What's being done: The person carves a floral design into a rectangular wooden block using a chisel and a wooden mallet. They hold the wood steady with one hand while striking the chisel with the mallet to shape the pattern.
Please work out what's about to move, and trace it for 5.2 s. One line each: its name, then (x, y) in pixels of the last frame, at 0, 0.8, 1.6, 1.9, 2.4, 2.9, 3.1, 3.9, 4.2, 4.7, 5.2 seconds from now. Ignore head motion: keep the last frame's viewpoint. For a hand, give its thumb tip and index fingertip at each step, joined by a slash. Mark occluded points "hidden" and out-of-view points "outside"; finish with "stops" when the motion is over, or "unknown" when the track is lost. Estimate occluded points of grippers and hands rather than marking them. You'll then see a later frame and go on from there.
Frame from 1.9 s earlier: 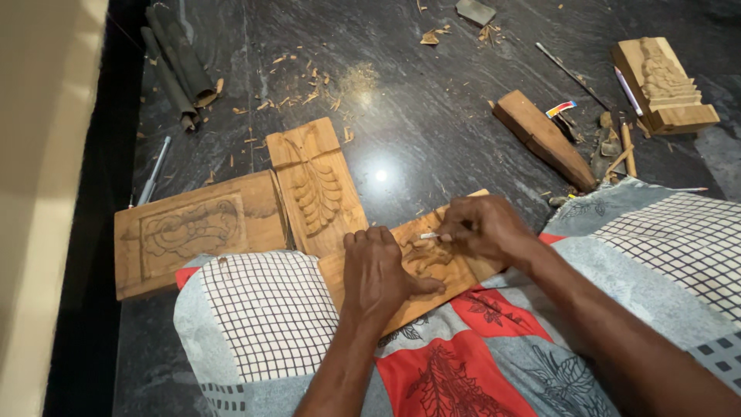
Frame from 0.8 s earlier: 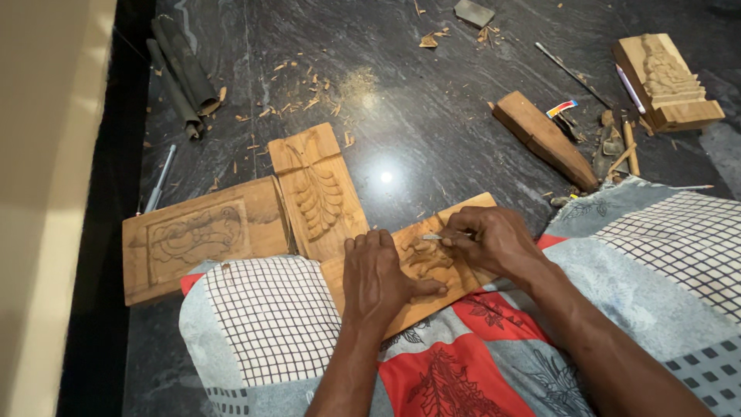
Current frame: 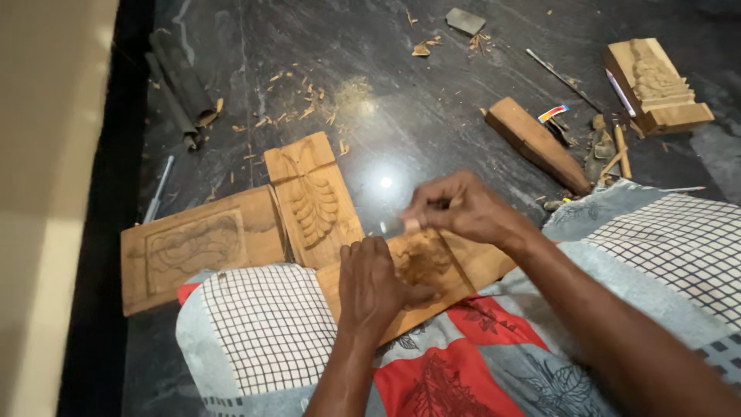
long wooden block with floral carving: (424, 269) (422, 272) (420, 273) (423, 272) (425, 267) (426, 274) (428, 272) (421, 271) (417, 273) (422, 272) (446, 265)
small carving chisel: (394, 222) (427, 242) (425, 243) (424, 238) (430, 191) (471, 215) (472, 210) (479, 207) (490, 204) (499, 207) (556, 167)
left hand: (436, 295)/(389, 255) (439, 300)/(384, 251) (440, 301)/(384, 257) (439, 300)/(385, 257) (437, 298)/(385, 258) (411, 243)/(384, 251) (393, 222)/(378, 240) (404, 250)/(383, 247) (394, 244)/(377, 253) (407, 253)/(375, 264) (391, 245)/(388, 239)
right hand: (414, 225)/(411, 221) (437, 240)/(440, 236) (443, 240)/(438, 240) (440, 233)/(428, 232) (440, 199)/(442, 199) (478, 222)/(480, 223) (481, 220)/(481, 218) (489, 221)/(481, 213) (498, 219)/(491, 211) (484, 216)/(498, 231) (534, 193)/(532, 189)

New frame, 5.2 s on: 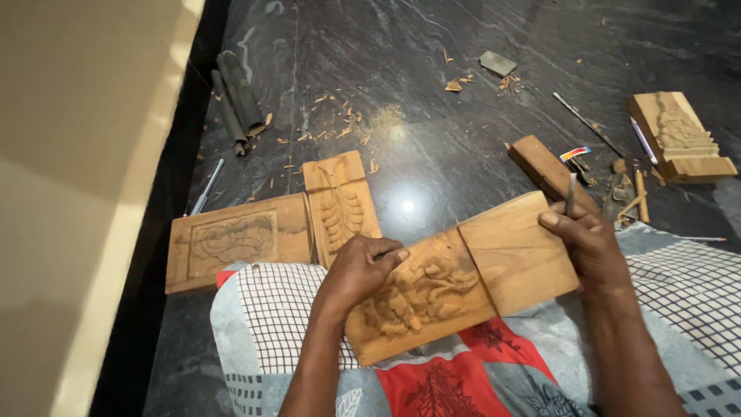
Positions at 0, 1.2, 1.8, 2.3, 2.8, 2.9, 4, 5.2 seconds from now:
long wooden block with floral carving: (456, 278) (439, 283) (451, 282) (475, 304) (473, 306) stops
small carving chisel: (571, 196) (521, 215) hidden hidden (615, 273) (601, 256) (488, 262) (478, 263)
left hand: (405, 252)/(403, 248) (417, 268)/(391, 252) (361, 274)/(329, 250) (446, 205)/(436, 202) (448, 208)/(440, 193) (444, 209)/(431, 195) (449, 229)/(435, 209) (450, 229)/(435, 210)
right hand: (548, 218)/(546, 214) (500, 223)/(505, 232) (525, 217)/(517, 226) (545, 337)/(553, 335) (621, 291)/(589, 280) (600, 279)/(582, 262) (501, 277)/(496, 264) (485, 281)/(484, 276)

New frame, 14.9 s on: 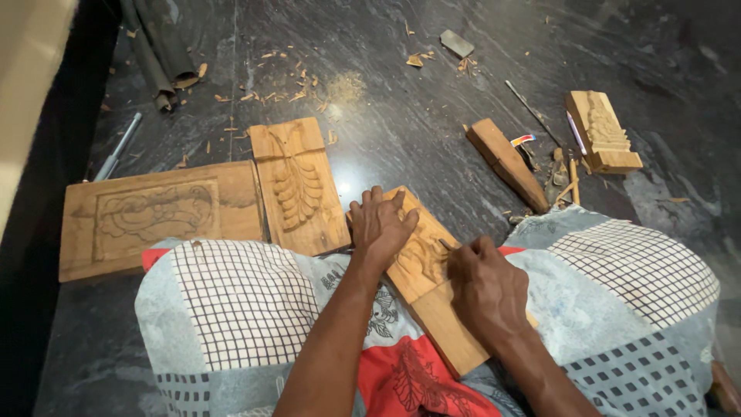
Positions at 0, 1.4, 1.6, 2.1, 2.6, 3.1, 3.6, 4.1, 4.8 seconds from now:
long wooden block with floral carving: (435, 281) (433, 284) (432, 283) (431, 284) (430, 281) (431, 282) (428, 280) (426, 242) (423, 203)
small carving chisel: (446, 246) (439, 238) (452, 242) (444, 245) (445, 245) (480, 262) (473, 339) (476, 277) (479, 203)
left hand: (416, 213)/(402, 192) (416, 215)/(401, 194) (414, 214)/(400, 194) (414, 215)/(399, 193) (414, 215)/(399, 191) (412, 210)/(395, 191) (394, 218)/(380, 202) (388, 191)/(363, 178) (391, 215)/(380, 146)
right hand: (457, 270)/(455, 263) (455, 256)/(454, 254) (463, 258)/(461, 259) (459, 263)/(455, 264) (460, 260)/(458, 263) (487, 247)/(495, 250) (462, 385)/(507, 302) (469, 307)/(492, 232) (479, 215)/(491, 198)

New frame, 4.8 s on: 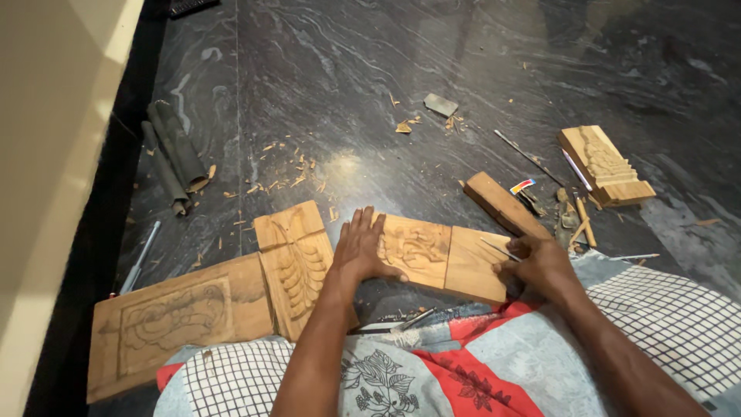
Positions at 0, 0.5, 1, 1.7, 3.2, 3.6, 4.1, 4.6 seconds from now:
long wooden block with floral carving: (440, 256) (423, 261) stops
small carving chisel: (500, 250) (496, 230) (446, 254) (371, 225) (376, 229) stops
left hand: (403, 283)/(381, 212) (420, 304)/(360, 257) (442, 281)/(435, 249) (387, 233)/(392, 234) (395, 235)/(396, 236) stops
right hand: (502, 266)/(514, 243) (491, 248)/(495, 228) (458, 258)/(453, 242) (527, 218)/(544, 204) (505, 238)/(521, 220) stops

